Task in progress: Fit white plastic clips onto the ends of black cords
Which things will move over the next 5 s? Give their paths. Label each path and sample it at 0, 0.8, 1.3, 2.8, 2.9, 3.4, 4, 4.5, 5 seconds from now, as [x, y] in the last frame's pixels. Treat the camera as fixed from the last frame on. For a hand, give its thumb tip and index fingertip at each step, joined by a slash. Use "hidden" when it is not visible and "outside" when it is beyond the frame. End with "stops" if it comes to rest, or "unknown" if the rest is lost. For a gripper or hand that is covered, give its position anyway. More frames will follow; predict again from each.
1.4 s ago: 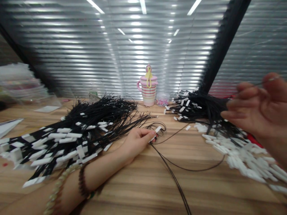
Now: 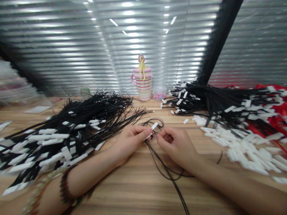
bunch of black cords with white end clips: [154, 138] [154, 138] [155, 138] [152, 129] [154, 126] [155, 136] [152, 131] stops
left hand: [154, 130]/[154, 138] [156, 132]/[155, 142] [157, 134]/[158, 144] [148, 120]/[148, 126] [152, 124]/[152, 130] [156, 137]/[154, 140] [152, 131]/[151, 136] stops
right hand: [159, 138]/[159, 143] [159, 138]/[160, 143] [159, 139]/[160, 143] [157, 128]/[152, 133] [158, 114]/[152, 119] [146, 109]/[150, 113] [149, 147]/[149, 154] [153, 148]/[153, 151] [159, 146]/[161, 152]

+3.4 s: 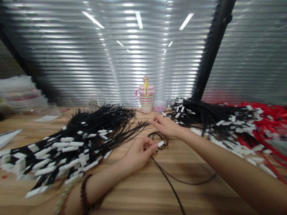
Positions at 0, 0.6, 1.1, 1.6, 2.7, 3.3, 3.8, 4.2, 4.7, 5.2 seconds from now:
bunch of black cords with white end clips: [159, 145] [156, 141] [157, 141] [156, 142] [154, 141] [154, 143] [154, 145] [155, 145] stops
left hand: [160, 146]/[157, 149] [156, 141]/[155, 145] [157, 141]/[155, 146] [157, 140]/[155, 145] [151, 134]/[151, 140] [153, 136]/[152, 141] [153, 136]/[153, 143] [154, 136]/[153, 143] [156, 139]/[156, 141] [156, 140]/[156, 144]
right hand: [151, 121]/[154, 125] [154, 155]/[153, 162] [157, 156]/[156, 160] [162, 154]/[164, 160] [218, 125]/[208, 124] [159, 140]/[159, 144] [160, 144]/[160, 149] [161, 143]/[161, 150] [160, 146]/[159, 152] [160, 147]/[161, 153]

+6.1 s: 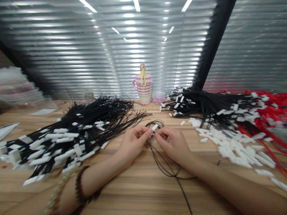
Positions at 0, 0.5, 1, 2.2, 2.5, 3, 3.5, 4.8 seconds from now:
bunch of black cords with white end clips: [153, 137] [153, 137] [147, 123] [159, 133] [152, 128] [148, 124] [149, 125] [151, 132]
left hand: [153, 131]/[154, 134] [153, 131]/[154, 133] [139, 113]/[141, 117] [159, 136]/[157, 140] [152, 128]/[151, 131] [145, 123]/[145, 129] [145, 123]/[146, 127] [148, 125]/[148, 131]
right hand: [157, 136]/[155, 140] [155, 135]/[153, 139] [163, 138]/[162, 140] [167, 115]/[166, 110] [162, 144]/[160, 147] [172, 143]/[166, 143] [194, 94]/[184, 94] [156, 136]/[153, 143]

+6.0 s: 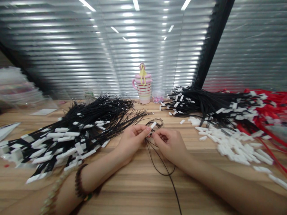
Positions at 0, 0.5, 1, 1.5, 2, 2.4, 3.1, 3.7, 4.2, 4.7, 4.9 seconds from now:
bunch of black cords with white end clips: [153, 133] [154, 133] [153, 132] [154, 132] [154, 132] [145, 121] [163, 127] [155, 129] stops
left hand: [153, 129]/[154, 132] [153, 130]/[154, 133] [152, 128]/[153, 132] [153, 130]/[154, 134] [154, 130]/[155, 133] [140, 115]/[140, 120] [159, 135]/[158, 139] [156, 133]/[154, 137] [154, 130]/[152, 133] [152, 128]/[151, 133] [151, 128]/[150, 133]
right hand: [155, 136]/[154, 143] [155, 137]/[151, 140] [155, 134]/[153, 137] [155, 134]/[155, 135] [154, 135]/[154, 135] [157, 130]/[155, 130] [166, 120]/[160, 121] [171, 156]/[162, 158] unknown

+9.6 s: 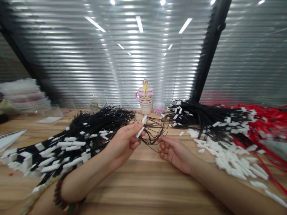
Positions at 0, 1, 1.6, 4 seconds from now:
bunch of black cords with white end clips: [152, 131] [156, 148] [155, 136] [196, 56]
left hand: [144, 125]/[143, 131] [159, 161]/[159, 164] [153, 151]/[153, 154] unknown
right hand: [161, 137]/[160, 140] [173, 133]/[168, 130] [164, 149]/[168, 154] [225, 56]/[225, 53]

